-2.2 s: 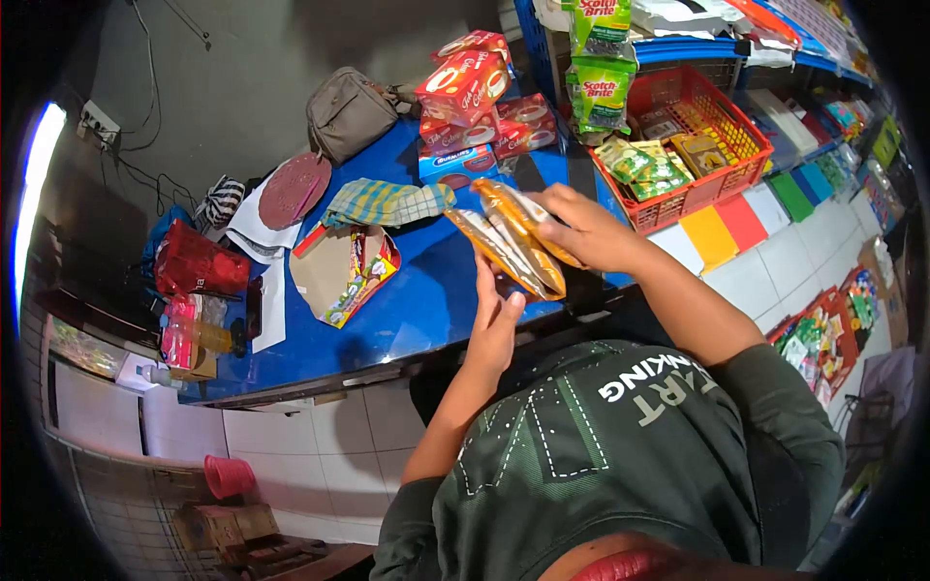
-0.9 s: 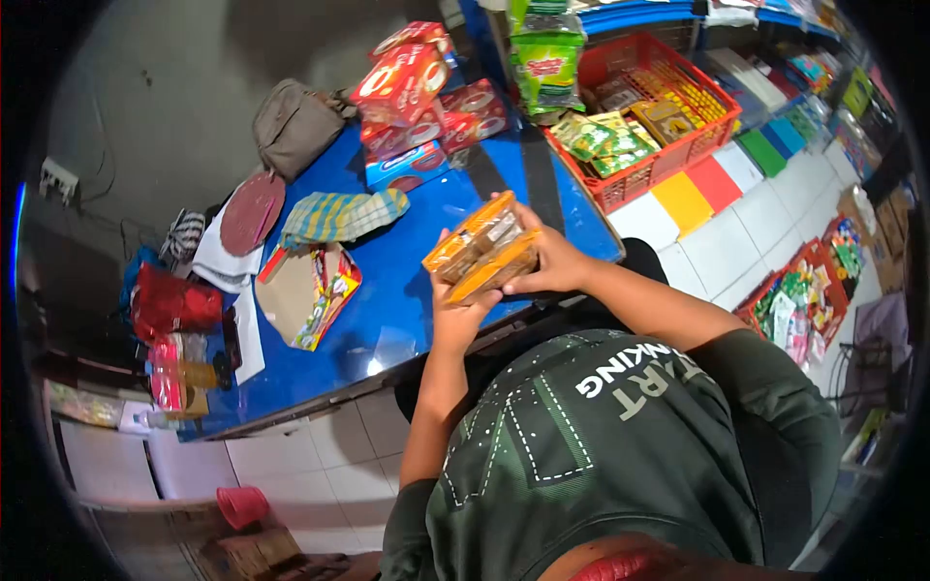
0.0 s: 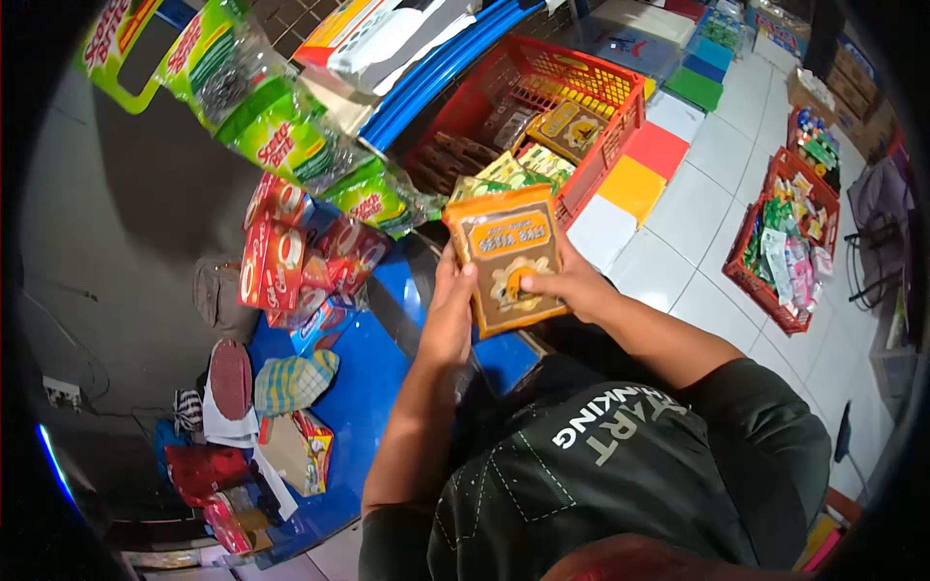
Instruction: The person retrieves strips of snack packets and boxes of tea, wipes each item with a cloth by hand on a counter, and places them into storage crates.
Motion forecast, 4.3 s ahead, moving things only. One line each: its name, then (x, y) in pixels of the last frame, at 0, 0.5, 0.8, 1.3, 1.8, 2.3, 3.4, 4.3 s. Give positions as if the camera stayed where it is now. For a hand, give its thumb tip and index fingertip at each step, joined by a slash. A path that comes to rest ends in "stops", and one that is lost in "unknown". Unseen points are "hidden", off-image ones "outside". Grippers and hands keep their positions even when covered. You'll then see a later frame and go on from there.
stack of orange coffee packets: (509, 259) (516, 129) (516, 121) (552, 129) (557, 132) (551, 140) stops
left hand: (468, 261)/(460, 235) (488, 149)/(470, 135) (499, 143)/(483, 134) (542, 174)/(508, 148) (537, 177)/(513, 155) (542, 241)/(522, 189) (329, 470)/(307, 457) (298, 434)/(264, 404)
right hand: (520, 278)/(524, 221) (510, 135)/(530, 128) (508, 126)/(539, 123) (540, 134)/(576, 136) (543, 140)/(580, 141) (513, 185)/(525, 141) (325, 401)/(303, 382) (305, 319)/(292, 274)

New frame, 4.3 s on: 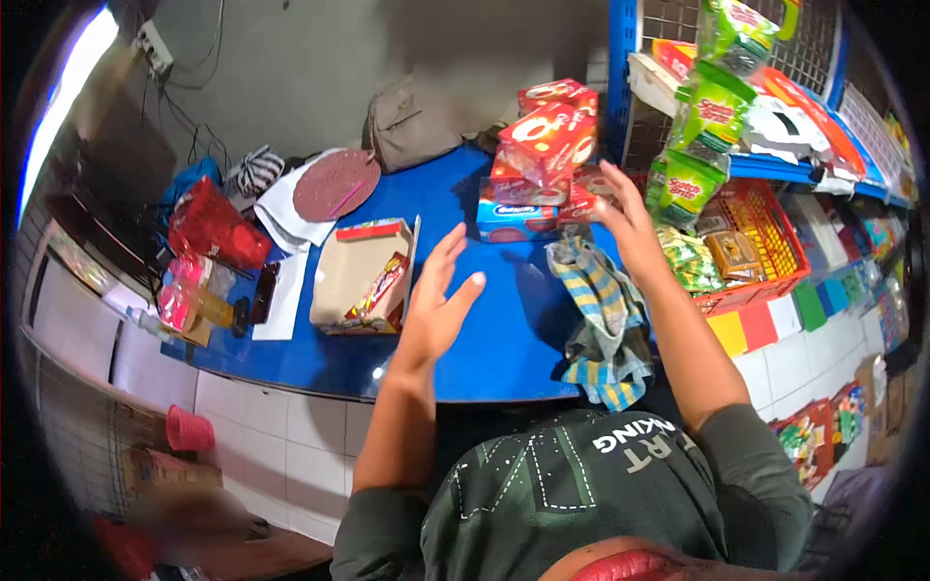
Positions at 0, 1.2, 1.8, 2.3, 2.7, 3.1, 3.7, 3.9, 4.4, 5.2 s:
blue and yellow plaid cloth: (603, 317) (621, 286) (621, 262) stops
red Teh Celup tea box: (546, 142) (460, 306) (520, 231) (527, 223) (501, 230) (509, 230) (516, 266) (513, 268) (511, 270) (516, 262)
left hand: (481, 279)/(460, 226) (479, 357)/(396, 311) (495, 238)/(472, 219) (461, 224)/(497, 216) (446, 214)/(480, 221) (445, 219)/(482, 211) (496, 230)/(491, 222) (499, 230)/(489, 219) (483, 223)/(497, 228) (505, 243)/(491, 228)
right hand: (593, 206)/(599, 168) (625, 286)/(621, 260) (553, 247)/(558, 171) (561, 217)/(568, 190) (537, 232)/(540, 199) (553, 221)/(540, 212) (540, 234)/(524, 216) (529, 269)/(510, 228) (556, 239)/(529, 210) (527, 251)/(531, 225)

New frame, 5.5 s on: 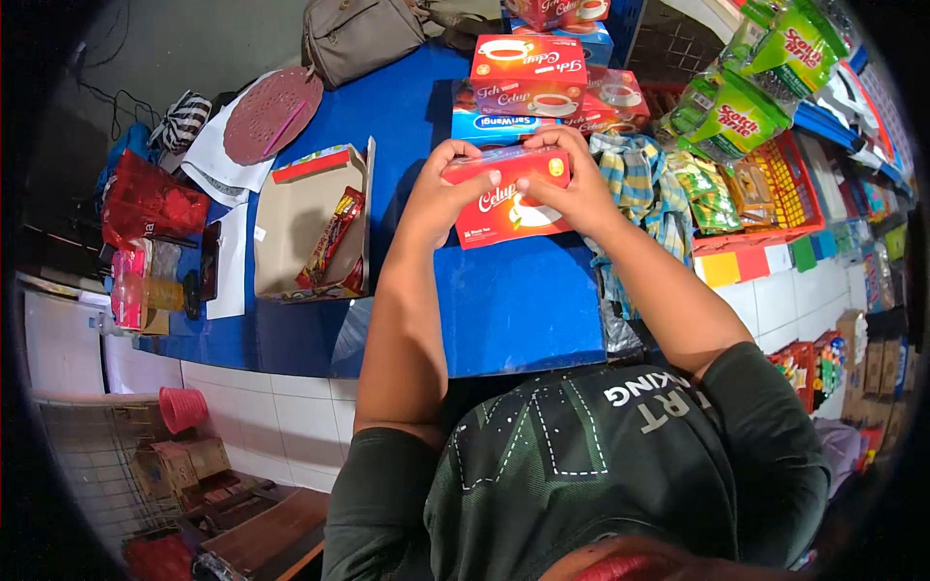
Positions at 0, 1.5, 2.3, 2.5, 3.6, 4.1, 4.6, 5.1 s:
blue and yellow plaid cloth: (641, 196) (641, 196) (641, 196) (641, 196) (570, 339) (707, 320) (635, 272) (501, 338)
red Teh Celup tea box: (509, 195) (508, 195) (508, 195) (517, 212) (538, 328) (543, 327) (523, 295) (539, 267)
left hand: (498, 171)/(474, 157) (494, 168)/(473, 156) (496, 171)/(475, 158) (499, 179)/(479, 158) (550, 360)/(520, 303) (517, 339)/(472, 280) (491, 309)/(441, 264) (536, 339)/(490, 282)
right hand: (520, 184)/(534, 144) (519, 179)/(529, 147) (536, 166)/(529, 144) (541, 175)/(536, 142) (606, 364)/(560, 325) (719, 294)/(698, 236) (635, 282)/(628, 248) (537, 347)/(501, 337)

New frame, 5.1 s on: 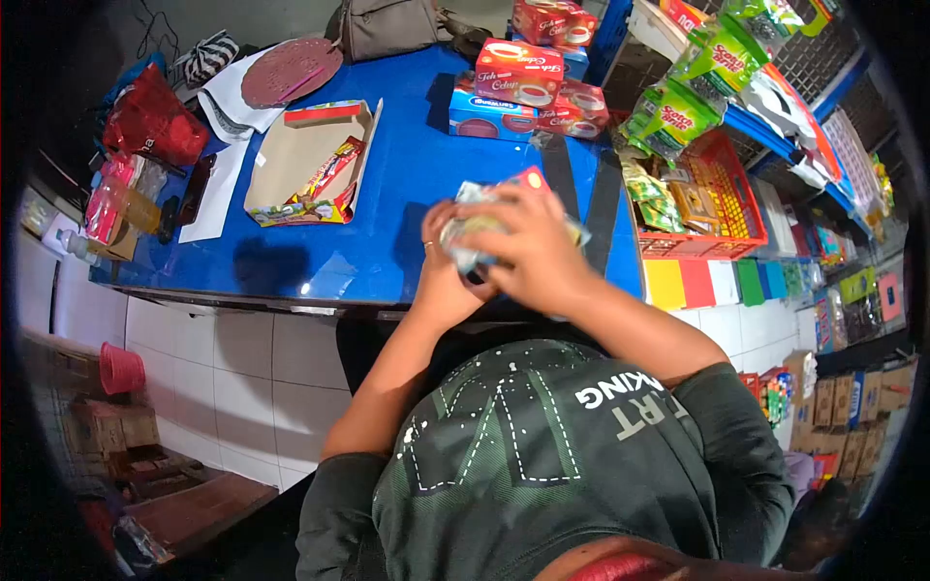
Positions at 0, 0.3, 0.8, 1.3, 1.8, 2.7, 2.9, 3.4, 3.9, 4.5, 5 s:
blue and yellow plaid cloth: (477, 232) (538, 171) (504, 227) (578, 238) (566, 228) (523, 238) (498, 254) (586, 256) (467, 269) (491, 261) (537, 269)
red Teh Celup tea box: (509, 203) (500, 224) (488, 223) (497, 227) (499, 236) (500, 253) (492, 250) (473, 244) (404, 258) (435, 272) (465, 262)
left hand: (497, 274)/(468, 206) (498, 269)/(457, 210) (498, 271)/(453, 209) (485, 264)/(444, 207) (518, 274)/(486, 206) (531, 283)/(497, 220) (526, 285)/(499, 219) (484, 278)/(434, 208) (421, 299)/(394, 230) (463, 312)/(427, 241) (441, 278)/(427, 240)
right hand: (504, 253)/(476, 232) (542, 201)/(529, 174) (516, 252)/(491, 231) (564, 218)/(558, 201) (567, 239)/(559, 206) (550, 272)/(528, 255) (521, 281)/(501, 266) (584, 261)/(580, 235) (482, 291)/(457, 264) (506, 282)/(488, 247) (543, 297)/(534, 271)

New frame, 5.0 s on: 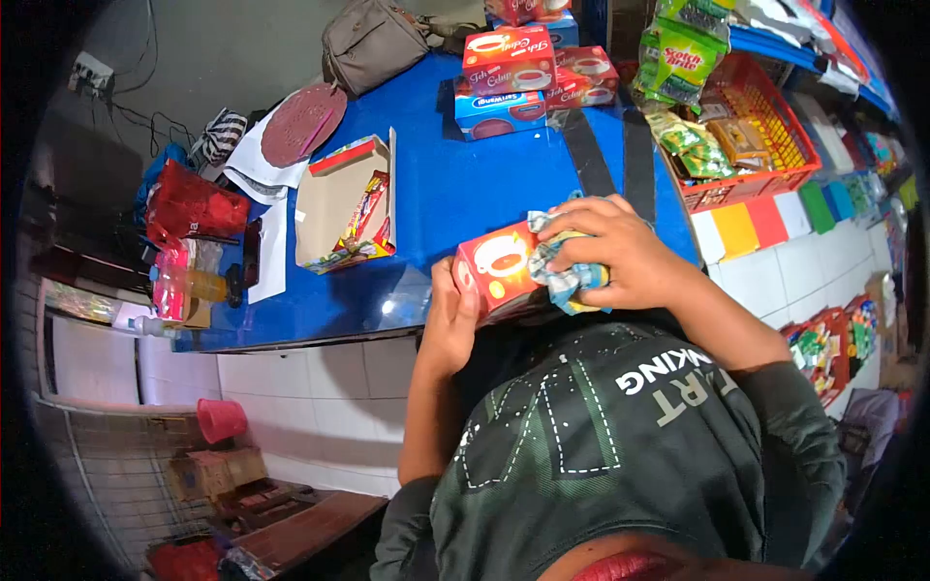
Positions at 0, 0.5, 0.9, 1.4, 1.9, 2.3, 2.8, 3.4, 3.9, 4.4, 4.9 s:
blue and yellow plaid cloth: (567, 267) (586, 239) (589, 245) (607, 279) (518, 271) (559, 198) (623, 189) (606, 203) (558, 219) (577, 227) (550, 217)
red Teh Celup tea box: (503, 270) (524, 248) (536, 300) (520, 314) (561, 207) (540, 245) (570, 218) (561, 235) (550, 261) (518, 271) (538, 278)
left hand: (480, 294)/(463, 256) (500, 283)/(473, 238) (517, 332)/(471, 244) (495, 359)/(442, 251) (547, 292)/(463, 230) (546, 290)/(470, 223) (582, 262)/(547, 172) (608, 273)/(554, 192) (585, 280)/(521, 203) (540, 306)/(504, 235) (542, 324)/(504, 274)
right hand: (582, 292)/(565, 269) (587, 262)/(563, 231) (583, 296)/(559, 264) (600, 297)/(576, 280) (522, 281)/(495, 257) (547, 205)/(539, 182) (625, 166)/(632, 139) (636, 208)/(627, 188) (585, 223)/(567, 200) (591, 239)/(573, 211) (549, 228)/(534, 212)

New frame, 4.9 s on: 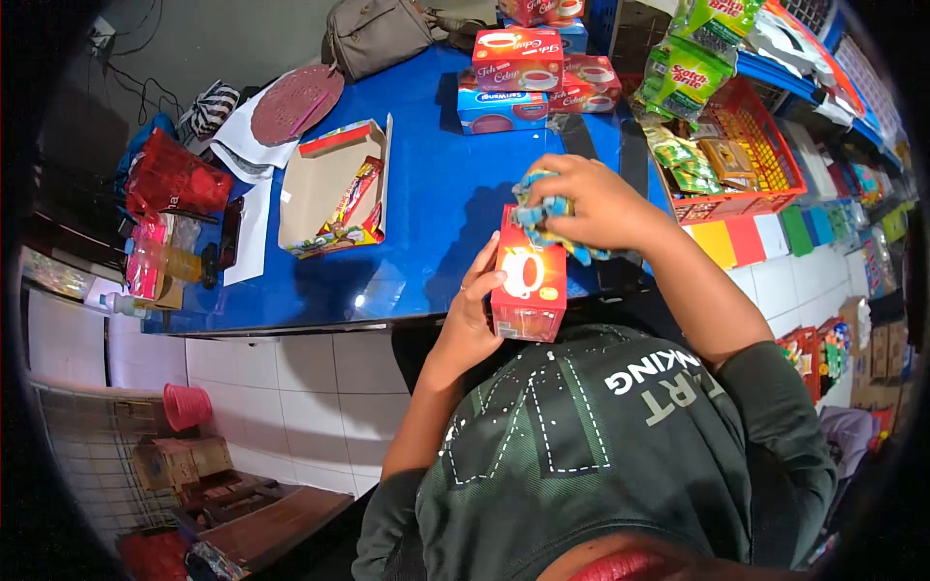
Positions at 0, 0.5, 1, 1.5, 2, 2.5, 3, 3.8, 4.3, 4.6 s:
blue and yellow plaid cloth: (546, 216) (533, 170) (533, 170) (533, 170) (533, 170) (533, 170) (533, 170) (521, 187) (616, 150) (593, 170)
red Teh Celup tea box: (529, 276) (473, 280) (656, 218) (729, 154) (729, 116) (718, 119) stops
red Teh Celup tea box: (517, 60) (517, 60) (517, 60) (517, 60) (517, 60) (517, 60) (516, 60) (431, 258) (499, 234) (523, 239)
left hand: (532, 322)/(503, 268) (477, 329)/(403, 245) (678, 249)/(644, 168) (733, 165)/(717, 134) (752, 150)/(735, 127) (713, 187)/(715, 168) (480, 56)/(446, 48) (386, 280)/(371, 257) (474, 263)/(435, 234) (538, 288)/(466, 229)
right hand: (550, 226)/(535, 209) (547, 203)/(535, 128) (722, 252)/(711, 200) (759, 178)/(759, 181) (748, 128)/(754, 138) (715, 174)/(701, 158) (569, 75)/(577, 49) (527, 198)/(504, 159) (621, 139)/(614, 119) (598, 193)/(584, 162)

